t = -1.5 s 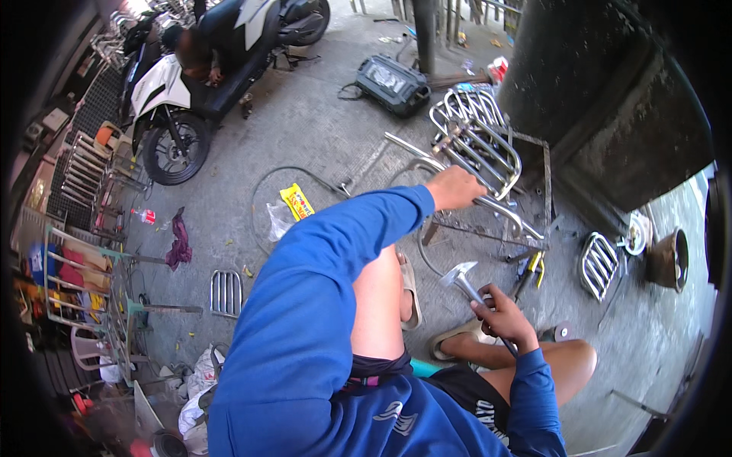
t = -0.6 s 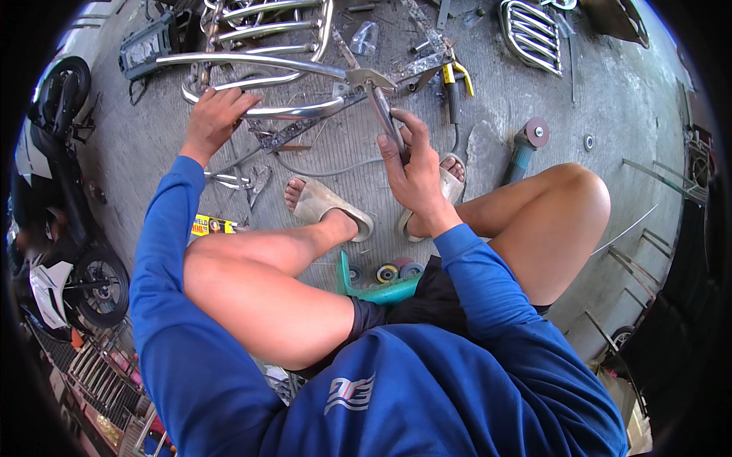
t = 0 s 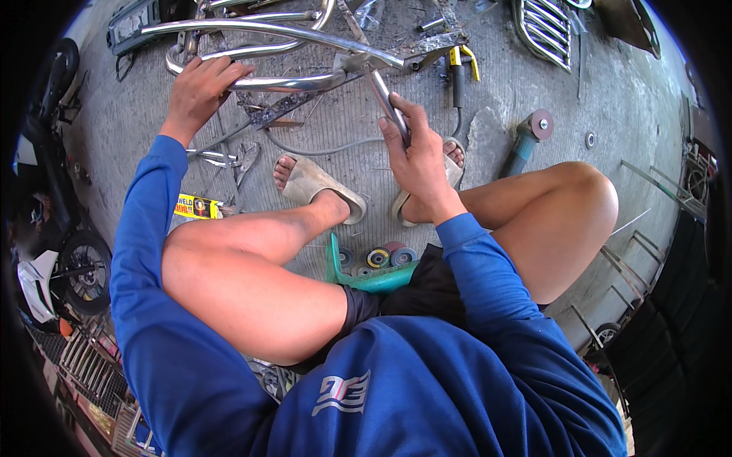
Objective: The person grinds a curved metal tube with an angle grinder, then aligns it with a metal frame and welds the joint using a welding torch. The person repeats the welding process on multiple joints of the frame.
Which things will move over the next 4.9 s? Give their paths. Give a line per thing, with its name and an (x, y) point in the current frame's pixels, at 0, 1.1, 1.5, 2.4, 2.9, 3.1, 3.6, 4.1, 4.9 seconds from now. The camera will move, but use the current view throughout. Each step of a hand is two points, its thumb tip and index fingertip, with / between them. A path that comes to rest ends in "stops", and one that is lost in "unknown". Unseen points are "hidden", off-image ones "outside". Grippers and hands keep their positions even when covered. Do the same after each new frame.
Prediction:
curved chrome tube frame: (261, 59) (259, 57) (274, 47) (275, 47) outside outside (311, 1) (307, 72) (224, 65)
metal hammer: (384, 97) (392, 90) (420, 80) (417, 99) (530, 87) (515, 75) (395, 91) (383, 79) (439, 84)
left hand: (235, 76)/(250, 63) (236, 82)/(237, 71) (265, 56)/(241, 44) (321, 40)/(247, 38) outside/(215, 4) unknown
right hand: (384, 126)/(397, 100) (387, 122)/(400, 94) (413, 109)/(429, 83) (422, 128)/(430, 98) (519, 109)/(521, 89) (503, 108)/(506, 83) (400, 140)/(419, 104) (391, 124)/(408, 87) (436, 140)/(460, 96)

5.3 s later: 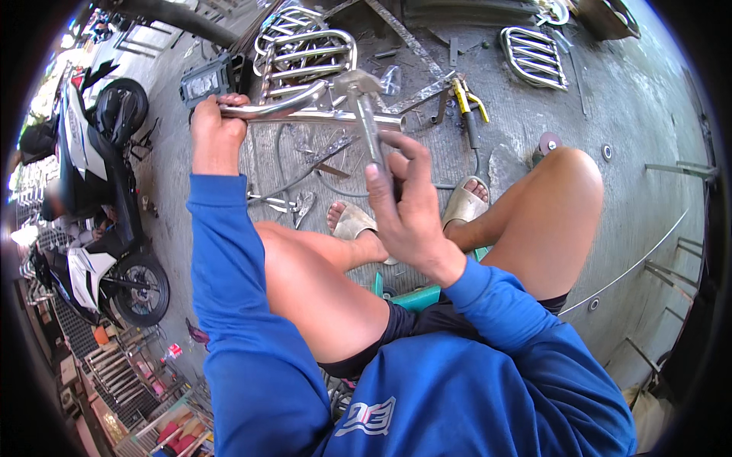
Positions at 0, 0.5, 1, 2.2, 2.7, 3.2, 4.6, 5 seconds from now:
curved chrome tube frame: (288, 111) (295, 102) (291, 105) (299, 105) (290, 108) (281, 82) (300, 39) (320, 70)
metal hammer: (366, 120) (374, 109) (365, 108) (371, 107) (446, 80) (505, 132) (492, 153) (492, 153)
yellow welding electrode holder: (468, 107) (468, 107) (468, 107) (468, 107) (468, 107) (468, 107) (508, 14) (498, 101)
left hand: (214, 97)/(218, 99) (215, 102)/(218, 103) (217, 101)/(217, 102) (224, 93)/(224, 97) (222, 74)/(234, 80) (245, 47)/(255, 66) (288, 27)/(309, 66) (278, 22)/(300, 53)
right hand: (375, 172)/(392, 138) (366, 159)/(386, 131) (356, 154)/(372, 125) (364, 153)/(377, 123) (433, 126)/(453, 104) (501, 144)/(508, 135) (510, 72)/(513, 70) (476, 152)/(523, 86)

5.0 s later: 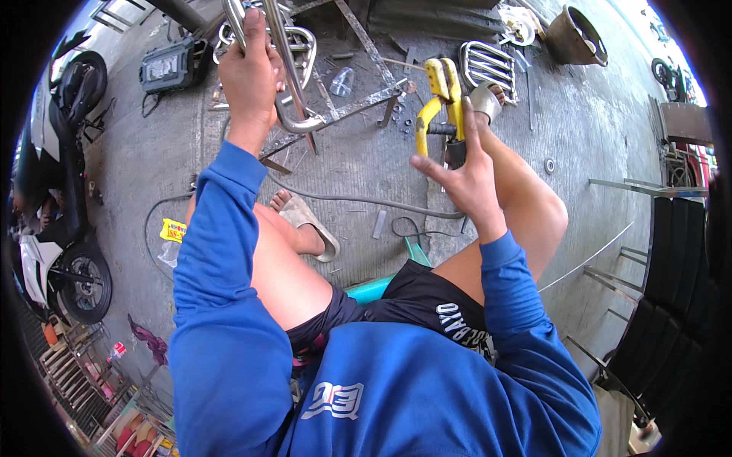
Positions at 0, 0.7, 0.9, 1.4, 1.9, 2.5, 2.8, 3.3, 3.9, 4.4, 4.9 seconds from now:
curved chrome tube frame: (280, 69) (294, 87) (292, 94) (286, 83) (291, 100) (274, 84) (274, 91) (272, 84) (273, 94) (274, 86) (273, 88)
yellow welding electrode holder: (444, 112) (422, 114) (421, 112) (420, 118) (408, 114) (425, 127) (417, 125) (416, 113) (409, 109) (410, 111) (400, 130)
left hand: (252, 16)/(264, 49) (264, 15)/(280, 45) (265, 19)/(279, 49) (278, 19)/(285, 38) (273, 28)/(278, 44) outside/(255, 14) (242, 4)/(255, 23) (245, 20)/(255, 40) (234, 9)/(248, 24) outside/(252, 10) outside/(260, 6)
right hand: (416, 158)/(470, 100) (404, 159)/(445, 104) (404, 158)/(443, 104) (400, 161)/(444, 108) (399, 166)/(438, 113) (398, 198)/(460, 126) (396, 180)/(447, 114) (394, 159)/(440, 103) (394, 154)/(441, 102) (392, 157)/(437, 104) (382, 197)/(435, 122)

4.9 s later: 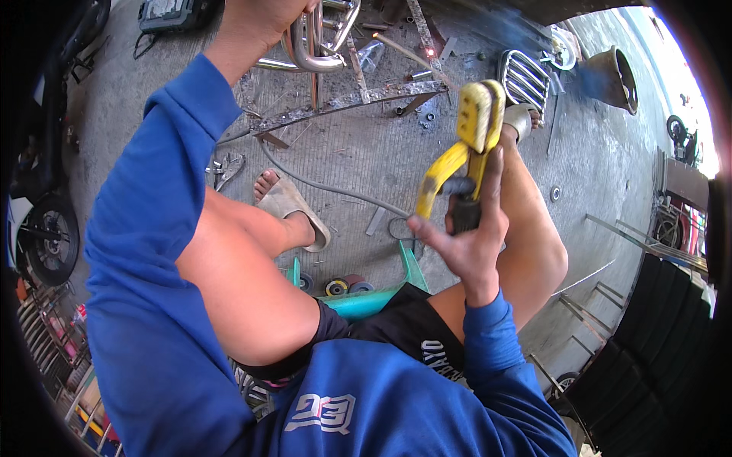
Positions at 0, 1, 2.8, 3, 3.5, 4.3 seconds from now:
curved chrome tube frame: (307, 46) (285, 40) (306, 50) (307, 51) (304, 51) (301, 67)
yellow welding electrode holder: (469, 154) (432, 173) (432, 169) (426, 168) (423, 166) (433, 184)
right hand: (411, 217)/(496, 146) (386, 251)/(467, 161) (380, 253)/(467, 160) (375, 252)/(462, 159) (377, 252)/(455, 159) (381, 255)/(456, 173)

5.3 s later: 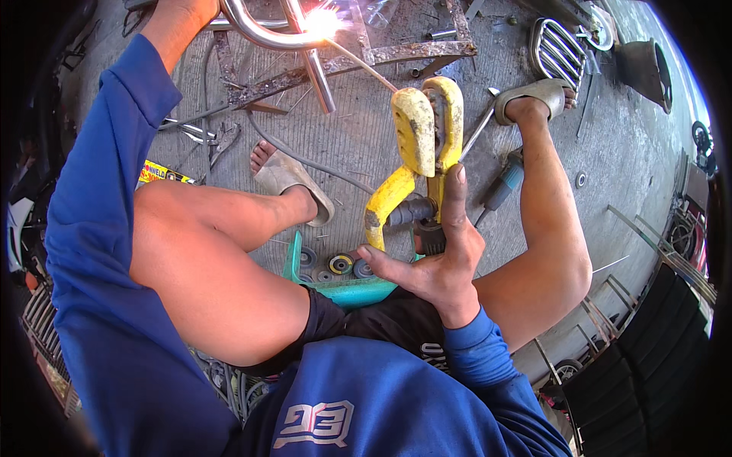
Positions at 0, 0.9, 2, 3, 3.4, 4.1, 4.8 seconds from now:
yellow welding electrode holder: (421, 162) (421, 164) (421, 162) (421, 164) (417, 161) (414, 161) (408, 173)
right hand: (364, 254)/(460, 155) (363, 252)/(462, 156) (364, 248)/(462, 153) (361, 250)/(461, 155) (361, 249)/(457, 153) (363, 243)/(454, 150) (331, 250)/(429, 167)

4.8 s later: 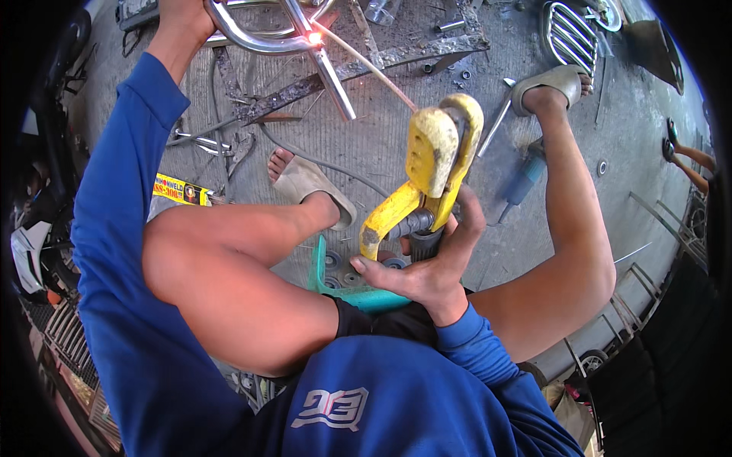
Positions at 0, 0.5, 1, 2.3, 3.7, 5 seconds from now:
curved chrome tube frame: (277, 38) (268, 35) (269, 35) (269, 38) (271, 37) (296, 91)
yellow welding electrode holder: (429, 183) (425, 177) (416, 171) (414, 170) (411, 167) (547, 194)
left hand: outside outside outside outside outside (213, 80)/(223, 58)
right hand: (355, 264)/(450, 176) (357, 254)/(446, 181) (353, 251)/(444, 173) (348, 254)/(441, 170) (353, 248)/(443, 166) (465, 243)/(554, 186)

